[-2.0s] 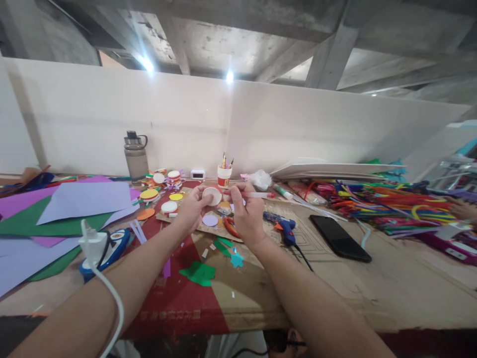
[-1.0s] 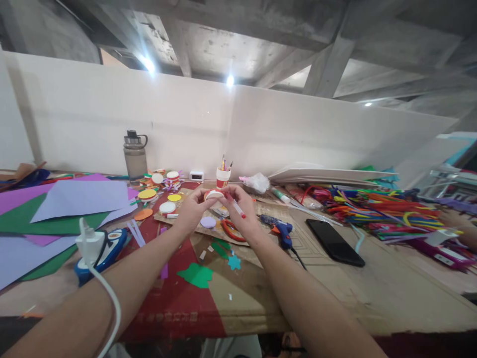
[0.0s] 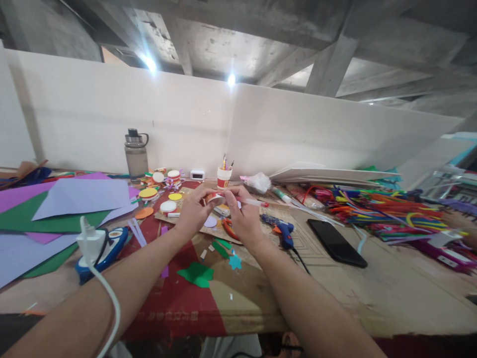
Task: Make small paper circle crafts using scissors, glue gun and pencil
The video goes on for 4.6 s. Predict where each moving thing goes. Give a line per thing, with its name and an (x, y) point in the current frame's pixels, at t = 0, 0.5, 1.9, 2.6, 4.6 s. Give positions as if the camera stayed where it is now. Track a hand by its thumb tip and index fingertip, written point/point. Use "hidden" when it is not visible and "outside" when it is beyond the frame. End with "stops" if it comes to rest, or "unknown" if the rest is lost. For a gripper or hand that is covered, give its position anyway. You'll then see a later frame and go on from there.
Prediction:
pen with red tip: (251, 202) (248, 202) (253, 200) (251, 198) (209, 262)
left hand: (219, 198)/(219, 196) (221, 199)/(221, 195) (219, 201)/(221, 196) (217, 201)/(221, 196) (210, 196)/(205, 193)
right hand: (228, 192)/(223, 196) (225, 194)/(221, 197) (232, 190)/(227, 196) (231, 191)/(229, 200) (210, 236)/(202, 240)

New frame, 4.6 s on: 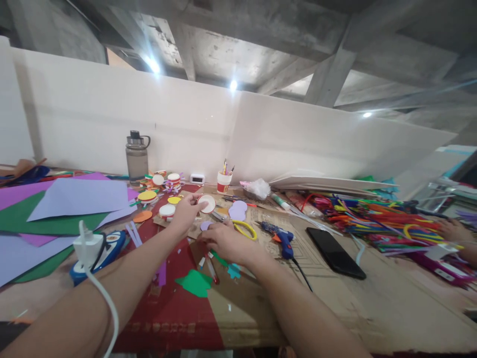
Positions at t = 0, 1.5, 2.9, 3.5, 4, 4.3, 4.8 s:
left hand: (211, 202)/(205, 198) (214, 208)/(213, 203) (214, 213)/(214, 206) (211, 215)/(213, 209) stops
right hand: (210, 242)/(202, 246) (211, 218)/(216, 195) (215, 215)/(209, 209) (209, 223)/(202, 222) (211, 219)/(204, 217) (209, 221)/(203, 220) (207, 222)/(200, 221)

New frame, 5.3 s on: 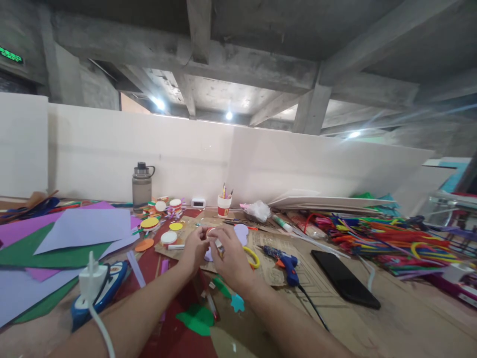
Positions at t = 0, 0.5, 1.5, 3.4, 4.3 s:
left hand: (213, 240)/(214, 231) (214, 240)/(215, 232) (216, 230)/(212, 227) unknown
right hand: (212, 243)/(206, 239) (211, 245)/(204, 243) (219, 234)/(221, 218) (216, 244)/(215, 232) (215, 242)/(216, 227)

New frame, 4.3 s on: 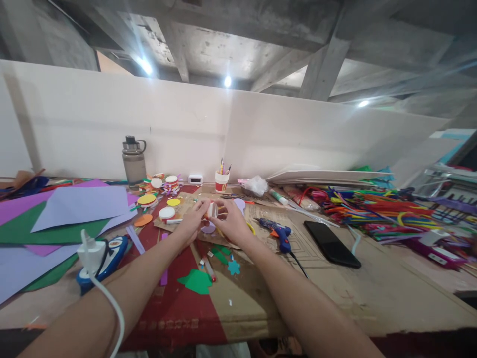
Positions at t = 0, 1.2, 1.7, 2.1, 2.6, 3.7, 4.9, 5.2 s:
white paper cup bottom: (212, 211) (218, 206) (219, 211) (214, 204) (204, 198) (191, 188) stops
scissors with red and yellow handles: (250, 228) (250, 228) (250, 228) (250, 228) (225, 223) (220, 215) (215, 218) (215, 219)
orange paper circle: (206, 214) (201, 214) (196, 201) stops
left hand: (210, 201)/(214, 202) (205, 210)/(207, 215) (217, 205)/(222, 201) (210, 199)/(212, 199) (198, 194)/(201, 191) (184, 184)/(188, 186) (189, 187)/(189, 192) (190, 188)/(189, 193)
right hand: (210, 217)/(211, 203) (223, 199)/(217, 205) (219, 201)/(219, 210) (228, 195)/(225, 203) (235, 233)/(233, 224) (214, 220)/(215, 220) (209, 227)/(214, 230) (210, 227)/(214, 230)

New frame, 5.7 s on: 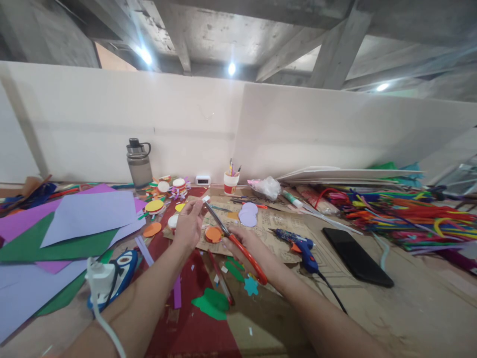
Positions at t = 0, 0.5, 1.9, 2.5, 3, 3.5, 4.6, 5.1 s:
left hand: (202, 201)/(201, 203) (203, 202)/(202, 203) (202, 200)/(201, 202) (187, 195)/(199, 199) (197, 196)/(204, 195) stops
right hand: (224, 244)/(228, 247) (226, 244)/(225, 246) (230, 254)/(226, 249) (226, 237)/(233, 247) (227, 235)/(233, 251) (226, 237)/(234, 252) (228, 237)/(236, 252) (223, 244)/(225, 244)

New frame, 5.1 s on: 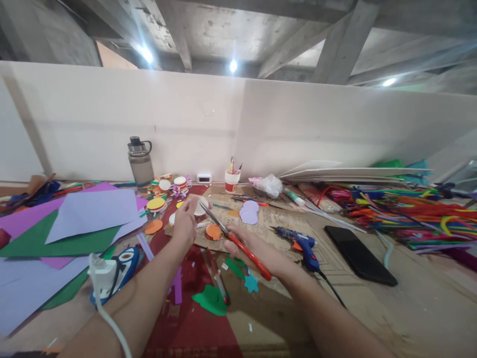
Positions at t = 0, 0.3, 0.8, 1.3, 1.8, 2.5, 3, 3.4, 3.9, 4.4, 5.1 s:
scissors with red and yellow handles: (232, 237) (240, 223) (238, 224) stops
left hand: (199, 196)/(200, 199) (204, 199)/(201, 199) (207, 201)/(203, 203) (209, 203)/(206, 204) (210, 205)/(207, 205) (209, 207)/(207, 206) (210, 207)/(207, 206) (210, 206)/(205, 206) (210, 207)/(206, 207) (209, 204)/(206, 206) (207, 203)/(206, 206)
right hand: (223, 241)/(226, 241) (239, 227)/(233, 216) (242, 230)/(234, 217) (243, 230)/(235, 216) (244, 230)/(235, 218) (244, 231)/(236, 218) (245, 232)/(236, 220) (244, 231)/(236, 217) (243, 230)/(237, 219) (245, 231)/(237, 219) (246, 233)/(236, 221)

